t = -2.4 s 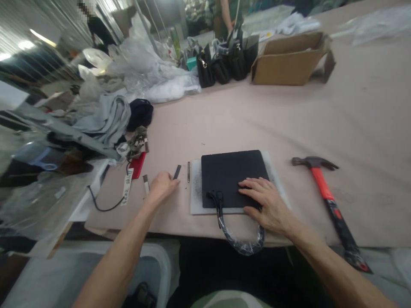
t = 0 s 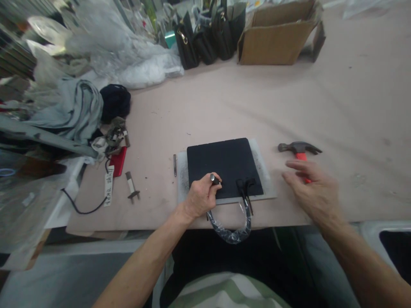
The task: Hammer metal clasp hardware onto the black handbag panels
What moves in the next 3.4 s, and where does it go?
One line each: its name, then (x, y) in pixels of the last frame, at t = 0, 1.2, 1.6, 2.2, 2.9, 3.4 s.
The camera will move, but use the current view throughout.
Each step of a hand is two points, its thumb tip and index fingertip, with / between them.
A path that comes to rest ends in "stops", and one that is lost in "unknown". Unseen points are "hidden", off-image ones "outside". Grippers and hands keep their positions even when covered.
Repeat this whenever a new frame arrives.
claw hammer with red and black handle: (306, 174) hidden hidden (250, 160) stops

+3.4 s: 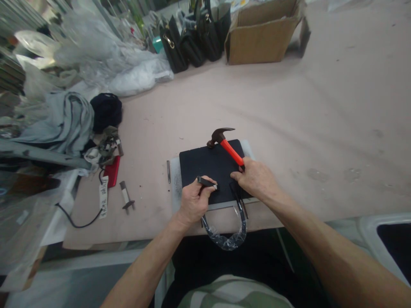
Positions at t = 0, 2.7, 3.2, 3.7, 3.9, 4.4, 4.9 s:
flat dark metal punch: (206, 182) hidden hidden (143, 172) (147, 176) stops
thin round metal punch: (168, 171) (168, 171) (168, 171) (168, 171) (168, 171) (168, 171) (179, 174)
claw hammer with red and black handle: (242, 165) hidden hidden (288, 167) stops

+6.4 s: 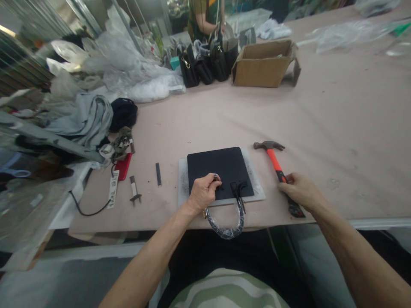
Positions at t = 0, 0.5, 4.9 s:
white plastic bin: (385, 257) hidden outside
left hand: (218, 181)/(220, 184) (219, 183)/(221, 186) (341, 271)/(364, 273)
right hand: (279, 184)/(281, 180) (268, 186)/(281, 197) outside

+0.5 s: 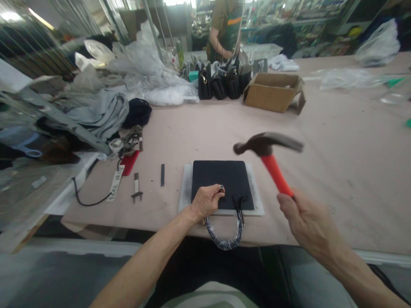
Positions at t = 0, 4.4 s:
claw hammer with red and black handle: (286, 190) (280, 198)
left hand: (222, 193)/(224, 196) (333, 297)/(355, 301)
right hand: (272, 201)/(282, 214) outside

